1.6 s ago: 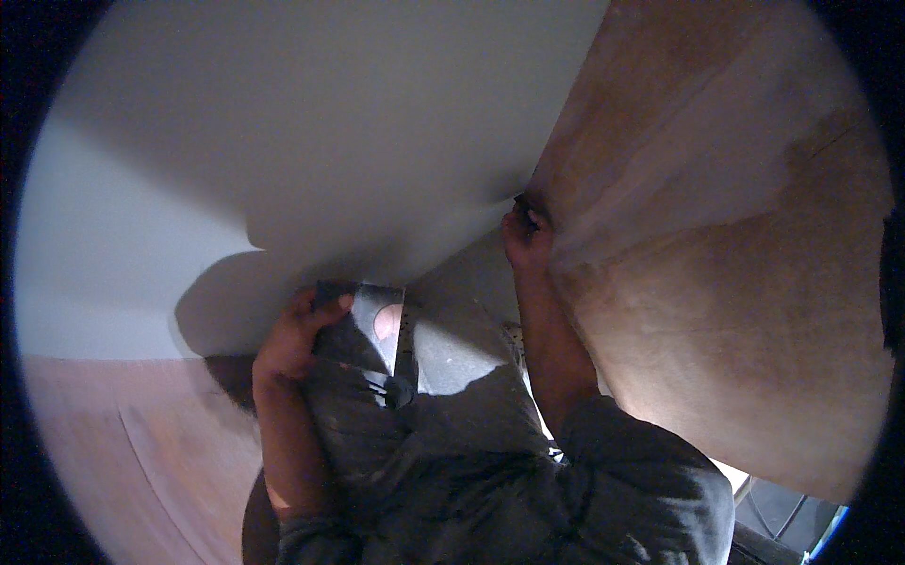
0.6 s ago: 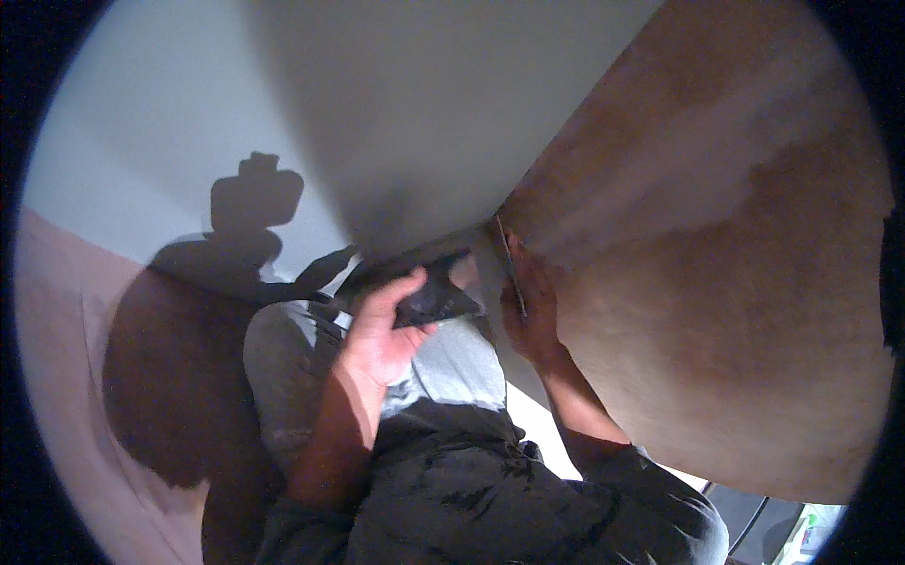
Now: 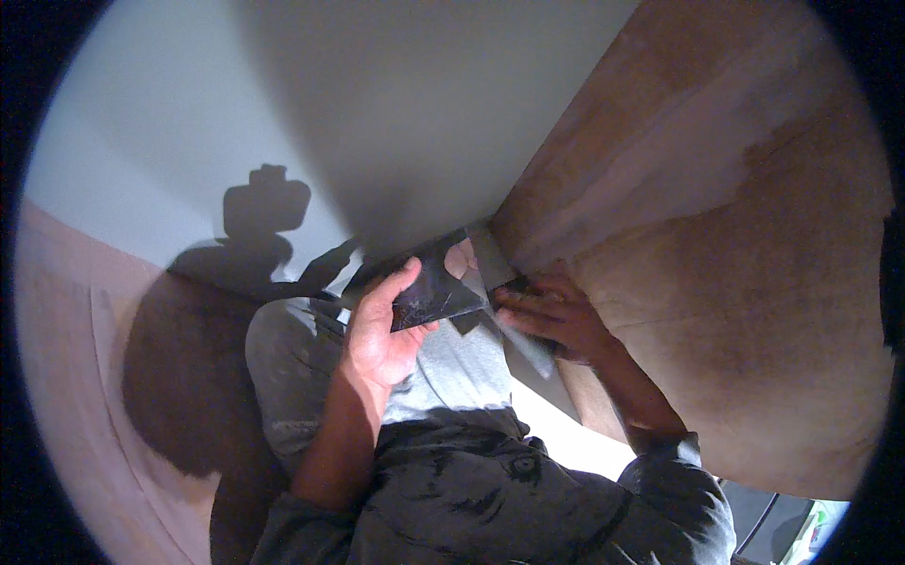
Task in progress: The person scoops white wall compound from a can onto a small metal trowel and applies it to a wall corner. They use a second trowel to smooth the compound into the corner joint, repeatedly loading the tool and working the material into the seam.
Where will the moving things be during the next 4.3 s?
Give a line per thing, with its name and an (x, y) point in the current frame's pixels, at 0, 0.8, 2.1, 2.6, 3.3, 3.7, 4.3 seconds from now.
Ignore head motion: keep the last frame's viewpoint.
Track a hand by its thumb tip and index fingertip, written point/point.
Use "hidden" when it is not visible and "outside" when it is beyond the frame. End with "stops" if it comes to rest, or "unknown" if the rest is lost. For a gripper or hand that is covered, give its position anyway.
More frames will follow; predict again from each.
flat rectangular metal trowel: (438, 282) (421, 275) (362, 286) (369, 302) (371, 295) (358, 276) (355, 276)
flat rectangular metal trowel: (515, 302) (501, 286) (507, 206) (514, 189) (491, 221) (505, 211) (524, 185)
left hand: (407, 262)/(419, 260) (401, 263)/(396, 245) (345, 256)/(336, 254) (357, 281)/(362, 280) (358, 274)/(363, 278) (342, 241)/(332, 243) (339, 244)/(336, 242)
right hand: (532, 328)/(507, 295) (522, 299)/(487, 265) (523, 202)/(515, 189) (530, 187)/(516, 175) (510, 217)/(493, 200) (515, 212)/(510, 199) (535, 186)/(529, 177)

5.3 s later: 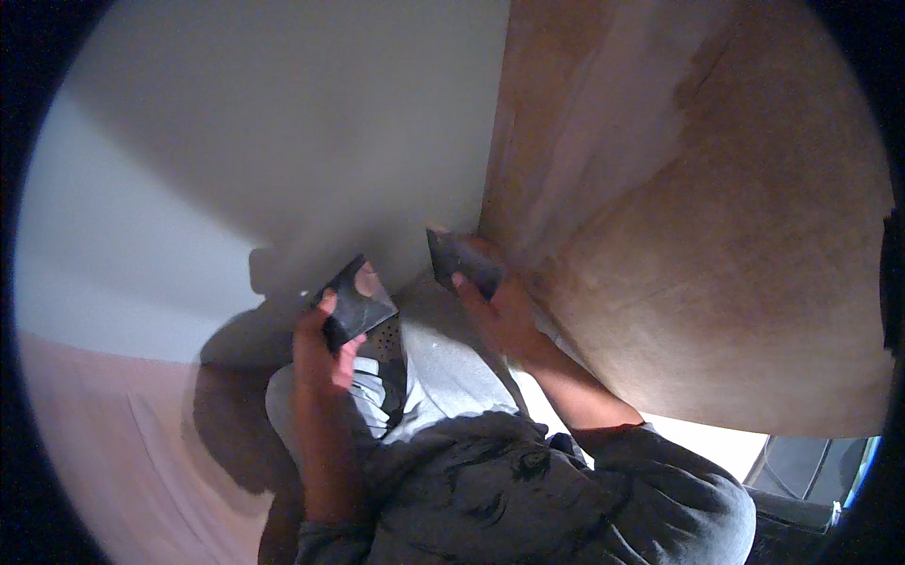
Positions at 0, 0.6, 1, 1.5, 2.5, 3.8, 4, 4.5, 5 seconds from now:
flat rectangular metal trowel: (356, 302) (357, 302) (346, 336) (342, 345) (449, 346) (375, 328) (371, 331) (372, 299) (416, 319)
flat rectangular metal trowel: (462, 263) (500, 264) (483, 215) (501, 137) (486, 304) (587, 258) (560, 258) (489, 309) (547, 280)
left hand: (329, 296)/(341, 292) (329, 307)/(340, 296) (327, 330)/(342, 319) (317, 334)/(335, 319) (415, 337)/(428, 323) (348, 308)/(365, 309) (344, 314)/(360, 311) (333, 308)/(350, 281) (372, 309)/(403, 294)
right hand: (462, 282)/(458, 246) (491, 281)/(493, 261) (486, 211)/(482, 209) (512, 138)/(510, 133) (484, 321)/(467, 281) (596, 257)/(576, 250) (572, 261)/(558, 250) (498, 302)/(501, 268) (531, 303)/(536, 253)

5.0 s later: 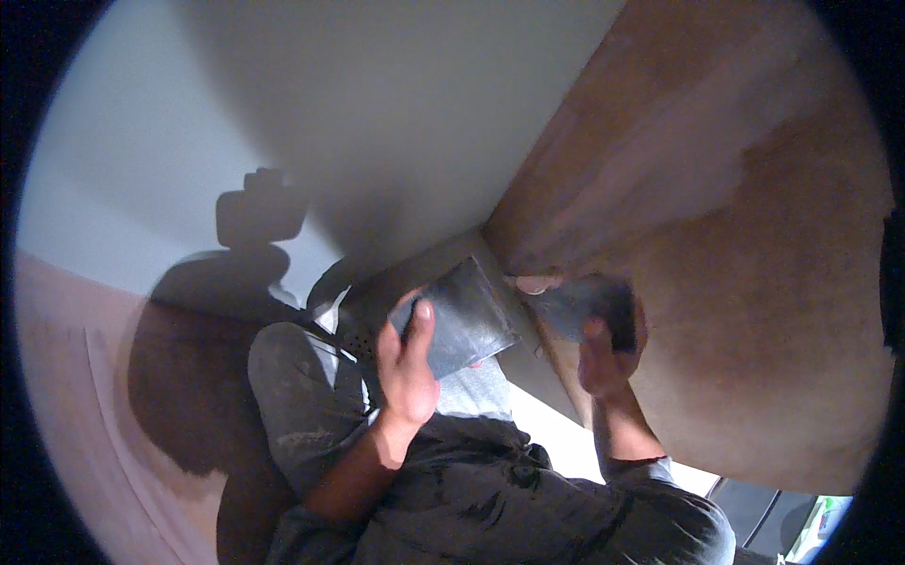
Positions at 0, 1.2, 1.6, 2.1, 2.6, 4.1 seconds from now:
flat rectangular metal trowel: (458, 318) (441, 314) (402, 288) (414, 325) (386, 327) (414, 311)
flat rectangular metal trowel: (581, 311) (523, 320) (562, 270) (510, 274) (500, 246) (510, 243)
left hand: (422, 302)/(447, 291) (427, 296)/(427, 278) (365, 275)/(361, 261) (405, 300)/(410, 291) (379, 300)/(389, 296) (419, 272)/(432, 279)
right hand: (564, 327)/(577, 286) (548, 340)/(499, 341) (555, 286)/(556, 274) (502, 273)/(503, 269) (499, 238)/(497, 229) (508, 235)/(507, 228)

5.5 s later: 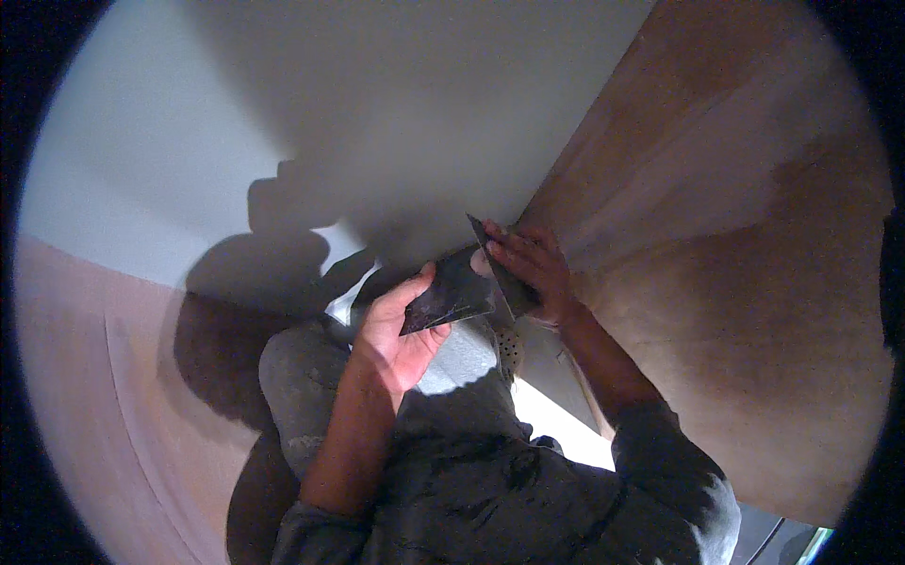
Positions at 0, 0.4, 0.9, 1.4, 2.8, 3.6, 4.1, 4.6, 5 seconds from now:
flat rectangular metal trowel: (451, 291) (434, 283) (428, 283) (394, 272) (385, 299) (381, 295) (401, 284) (374, 281) (400, 268)
flat rectangular metal trowel: (505, 273) (547, 318) (502, 290) (545, 246) (505, 231) (496, 249) (508, 235) (504, 221) (485, 266)
left hand: (426, 268)/(435, 270) (404, 256)/(421, 260) (409, 257)/(417, 261) (367, 242)/(366, 244) (380, 269)/(369, 279) (376, 266)/(369, 273) (390, 262)/(383, 268) (361, 267)/(348, 251) (367, 264)/(383, 256)
right hand: (493, 299)/(485, 243) (545, 318)/(521, 308) (531, 290)/(480, 280) (530, 262)/(536, 243) (507, 228)/(506, 223) (495, 242)/(492, 237) (506, 233)/(508, 230) (479, 228)/(487, 220) (472, 277)/(486, 252)

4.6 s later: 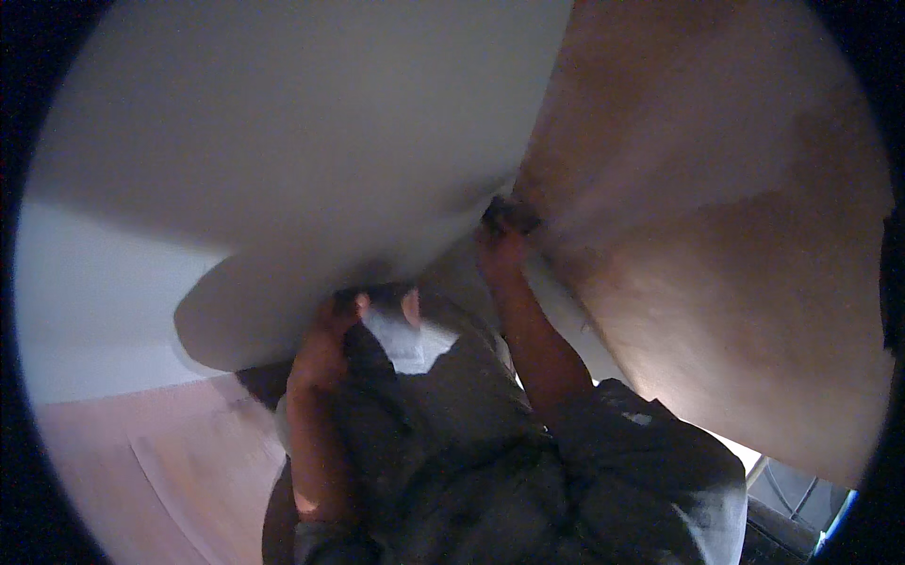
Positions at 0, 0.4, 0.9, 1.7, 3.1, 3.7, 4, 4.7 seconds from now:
flat rectangular metal trowel: (383, 328) (407, 313) (446, 329) (393, 332) (416, 358) (416, 364) (411, 364) (420, 368)
flat rectangular metal trowel: (511, 218) (500, 289) (506, 331) (479, 336) (527, 233) (515, 230) (513, 226) (523, 223)
left hand: (364, 319)/(348, 299) (370, 318)/(385, 301) (405, 329)/(420, 305) (376, 326)/(377, 306) (405, 332)/(407, 332) (406, 340)/(406, 341) (403, 338)/(398, 342) (411, 345)/(413, 341)
right hand: (485, 230)/(493, 219) (488, 304)/(498, 271) (494, 332)/(471, 291) (505, 340)/(451, 344) (518, 222)/(520, 217) (516, 225)/(513, 216) stops

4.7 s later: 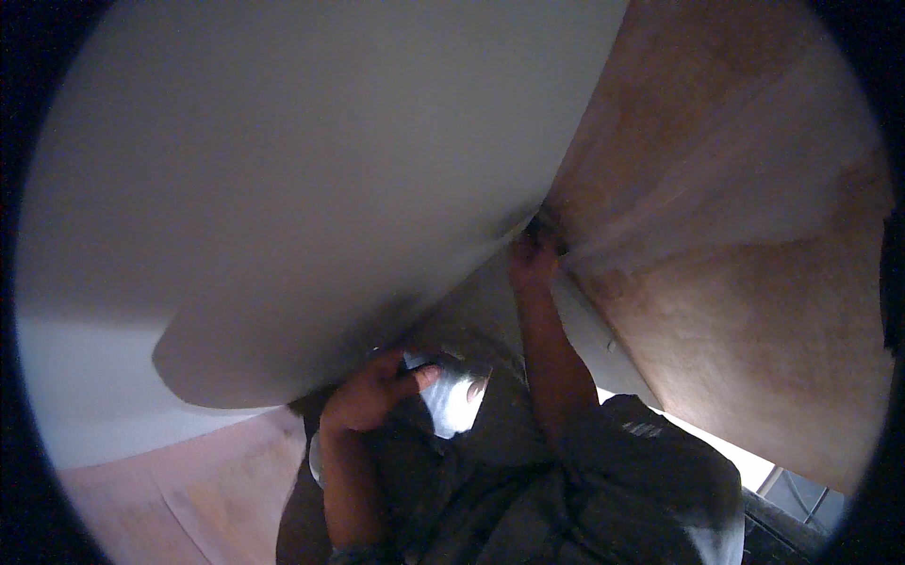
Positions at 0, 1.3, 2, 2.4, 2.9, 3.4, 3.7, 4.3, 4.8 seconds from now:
flat rectangular metal trowel: (444, 393) (458, 378) (489, 345) (505, 338) (440, 325) (439, 343) (413, 340) (453, 371) (482, 381)
flat rectangular metal trowel: (543, 233) (560, 218) (539, 319) (570, 313) (569, 310) (520, 327) (538, 292) (560, 241) (566, 237)
left hand: (435, 373)/(436, 365) (453, 347)/(445, 351) (451, 327)/(463, 320) (476, 321)/(490, 308) (413, 320)/(418, 310) (429, 346)/(417, 313) (395, 350)/(391, 322) (453, 347)/(428, 342) (480, 360)/(456, 373)
right hand: (535, 233)/(533, 223) (567, 212)/(560, 205) (523, 307)/(524, 260) (564, 320)/(540, 287) (586, 312)/(550, 298) (544, 327)/(491, 333) (556, 307)/(519, 284) (535, 250)/(538, 241) (550, 238)/(552, 231)

